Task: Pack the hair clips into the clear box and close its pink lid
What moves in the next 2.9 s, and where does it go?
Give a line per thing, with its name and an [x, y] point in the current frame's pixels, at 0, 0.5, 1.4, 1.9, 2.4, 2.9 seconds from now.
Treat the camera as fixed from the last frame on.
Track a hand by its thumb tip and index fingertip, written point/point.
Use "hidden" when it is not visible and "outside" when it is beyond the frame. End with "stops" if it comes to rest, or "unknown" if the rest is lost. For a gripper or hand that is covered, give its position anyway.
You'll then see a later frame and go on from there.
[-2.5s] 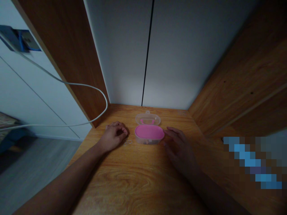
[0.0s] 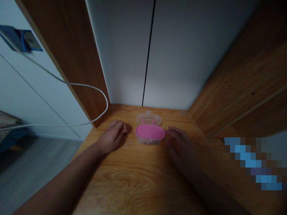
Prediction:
small cream hair ring: [125, 131] [151, 155] [153, 157] stops
left hand: [125, 130]/[125, 133] [147, 158]/[149, 157] [151, 159]/[156, 157] [150, 158]/[150, 158] [150, 158]/[151, 158] [152, 159]/[154, 161]
right hand: [169, 142]/[166, 132] [159, 161]/[153, 158] [156, 159]/[156, 158] stops

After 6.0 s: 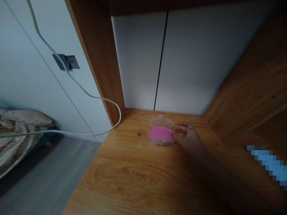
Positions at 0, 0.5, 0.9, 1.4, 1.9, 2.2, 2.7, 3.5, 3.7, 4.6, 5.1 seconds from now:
small pink hair rings: [144, 143] [144, 143] [144, 143] [143, 143] [142, 144] [141, 144] [139, 144] hidden hidden [165, 156] [164, 152]
right hand: [171, 132]/[172, 131] [183, 131]/[182, 133] [187, 132]/[184, 134] [187, 134]/[185, 137] [186, 135]/[184, 138] [186, 135]/[183, 138] [186, 135]/[184, 138] [170, 163]/[166, 157] [168, 162]/[164, 156] [169, 158]/[166, 154] [171, 152]/[168, 150]

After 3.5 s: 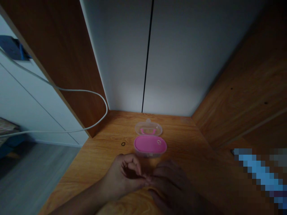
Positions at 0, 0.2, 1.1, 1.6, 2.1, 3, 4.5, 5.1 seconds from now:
small pink hair rings: hidden hidden [150, 177] [149, 171] [152, 170] [152, 170] [149, 174] [156, 146]
left hand: [149, 184]/[138, 177] [151, 186]/[139, 178] [150, 179]/[152, 179] [145, 175]/[142, 176] [147, 171]/[141, 173] [146, 171]/[149, 169] [149, 176]/[147, 169] [124, 145]/[126, 145]
right hand: [156, 187]/[150, 182] [154, 185]/[149, 179] [155, 180]/[151, 176] [158, 171]/[154, 170] [157, 173]/[156, 171] [156, 173]/[156, 170] [150, 178]/[150, 174] [157, 148]/[159, 148]

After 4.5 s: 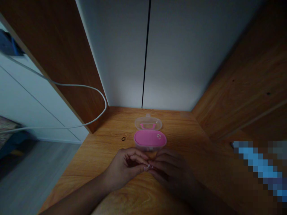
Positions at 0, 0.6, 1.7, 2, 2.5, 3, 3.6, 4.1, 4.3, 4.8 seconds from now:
small pink hair rings: [149, 166] [156, 140] [152, 135] stops
small black hair ring: [123, 139] hidden hidden hidden [147, 165] [149, 166] stops
left hand: [149, 168]/[147, 161] [124, 139]/[126, 139] [123, 139]/[124, 140] [130, 143]/[130, 144] [148, 168]/[145, 167] [147, 168]/[150, 163] [148, 169]/[151, 168] [147, 168]/[148, 170] [147, 168]/[150, 166] [146, 168]/[145, 170]
right hand: [151, 170]/[150, 166] [156, 142]/[158, 142] [156, 173]/[157, 182] [156, 171]/[155, 175] [152, 170]/[149, 166] [152, 169]/[150, 165] [150, 171]/[152, 170] [150, 170]/[149, 167] [150, 170]/[149, 168] [153, 170]/[151, 168]

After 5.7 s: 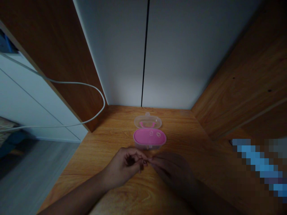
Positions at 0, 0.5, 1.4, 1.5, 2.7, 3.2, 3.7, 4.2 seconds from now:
left hand: [145, 164]/[146, 164] [146, 163]/[150, 161] [147, 171]/[141, 168] [146, 169]/[143, 167] [153, 164]/[162, 158] [150, 162]/[158, 157] [145, 165]/[154, 160] [140, 159]/[149, 151]
right hand: [155, 166]/[150, 163] [158, 162]/[149, 157] [151, 169]/[153, 164] [152, 166]/[153, 161] [148, 167]/[147, 161] [148, 165]/[146, 159] stops

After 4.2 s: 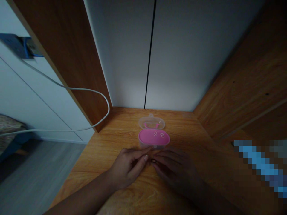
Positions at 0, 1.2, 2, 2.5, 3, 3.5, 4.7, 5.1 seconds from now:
small black hair ring: [153, 161] [148, 134] stops
small pale green hair ring: hidden hidden [131, 148] [134, 147] [143, 155] [154, 165] [152, 162] [151, 165]
left hand: [146, 157]/[154, 150] [134, 149]/[134, 145] [130, 148]/[129, 147] [134, 148]/[132, 151] [154, 172]/[146, 166] [153, 166]/[150, 165] [152, 164]/[150, 160] [154, 165]/[153, 158]
right hand: [156, 163]/[152, 159] [157, 166]/[154, 167] [153, 176]/[152, 176] [155, 173]/[152, 172] [153, 172]/[153, 166] [153, 169]/[154, 165] [156, 167]/[153, 166] [153, 171]/[151, 164]

